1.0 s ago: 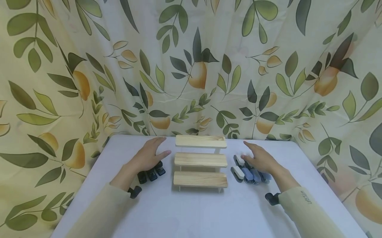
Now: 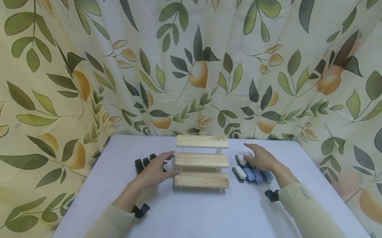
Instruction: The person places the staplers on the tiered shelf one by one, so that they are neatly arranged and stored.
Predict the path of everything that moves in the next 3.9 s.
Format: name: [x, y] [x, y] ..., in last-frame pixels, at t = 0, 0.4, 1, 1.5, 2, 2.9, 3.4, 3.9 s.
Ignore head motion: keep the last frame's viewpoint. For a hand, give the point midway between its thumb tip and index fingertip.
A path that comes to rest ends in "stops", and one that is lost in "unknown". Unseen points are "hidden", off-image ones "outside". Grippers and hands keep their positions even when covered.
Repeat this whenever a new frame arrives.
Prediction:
left hand: [184, 161] [185, 164] [187, 173] [188, 178] stops
right hand: [250, 151] [248, 154] [247, 158] [246, 159] [246, 159] [245, 159] [245, 159] [245, 155]

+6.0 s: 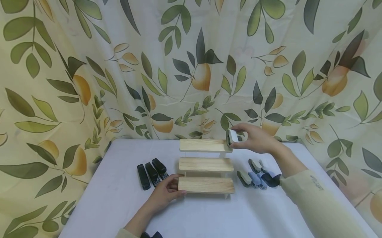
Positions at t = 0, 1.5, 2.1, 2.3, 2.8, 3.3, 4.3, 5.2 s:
small white stapler: [232, 138] [208, 138] [199, 138] [197, 138] [191, 137] [188, 138] [186, 139] [185, 140]
right hand: [237, 138] [213, 140] [204, 139] [202, 140] [196, 139] [192, 140] stops

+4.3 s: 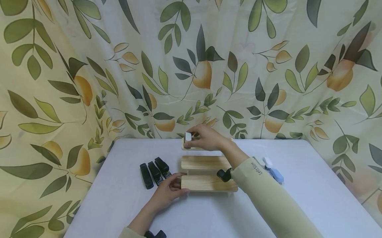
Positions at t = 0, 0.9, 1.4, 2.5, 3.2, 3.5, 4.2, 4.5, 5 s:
right hand: [191, 139] [191, 140] [192, 138] [206, 136] [219, 136] [225, 135] [240, 136] [245, 138] [250, 144]

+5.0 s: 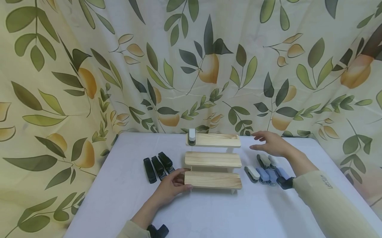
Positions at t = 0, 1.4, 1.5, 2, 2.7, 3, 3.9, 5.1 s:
small white stapler: [264, 161] [264, 161] [264, 161] [263, 159] [262, 159] [262, 159] [258, 155] [253, 145]
right hand: [256, 142] [268, 159] [269, 159] [269, 159] [266, 159] [266, 159] [261, 155] [257, 144]

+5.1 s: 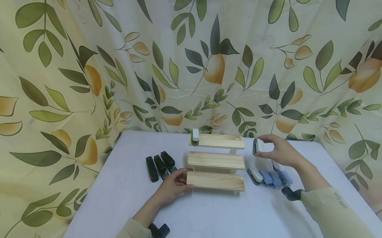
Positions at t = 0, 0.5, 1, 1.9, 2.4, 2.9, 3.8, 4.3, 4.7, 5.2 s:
small white stapler: [258, 147] [255, 141] [252, 138] [236, 136] [229, 135] [224, 136] [214, 135] [211, 134] stops
right hand: [261, 146] [259, 142] [256, 138] [241, 136] [234, 136] [229, 136] [218, 134] [214, 134] stops

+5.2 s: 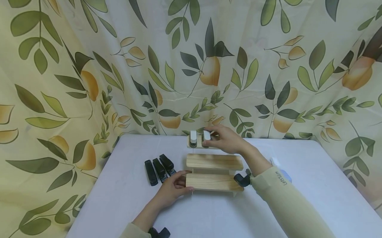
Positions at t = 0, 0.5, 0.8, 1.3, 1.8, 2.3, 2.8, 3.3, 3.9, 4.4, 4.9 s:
right hand: [210, 136] [209, 136] [209, 136] [208, 136] [208, 136] [207, 136] [212, 137] [223, 136] [235, 136] [245, 137] [250, 140]

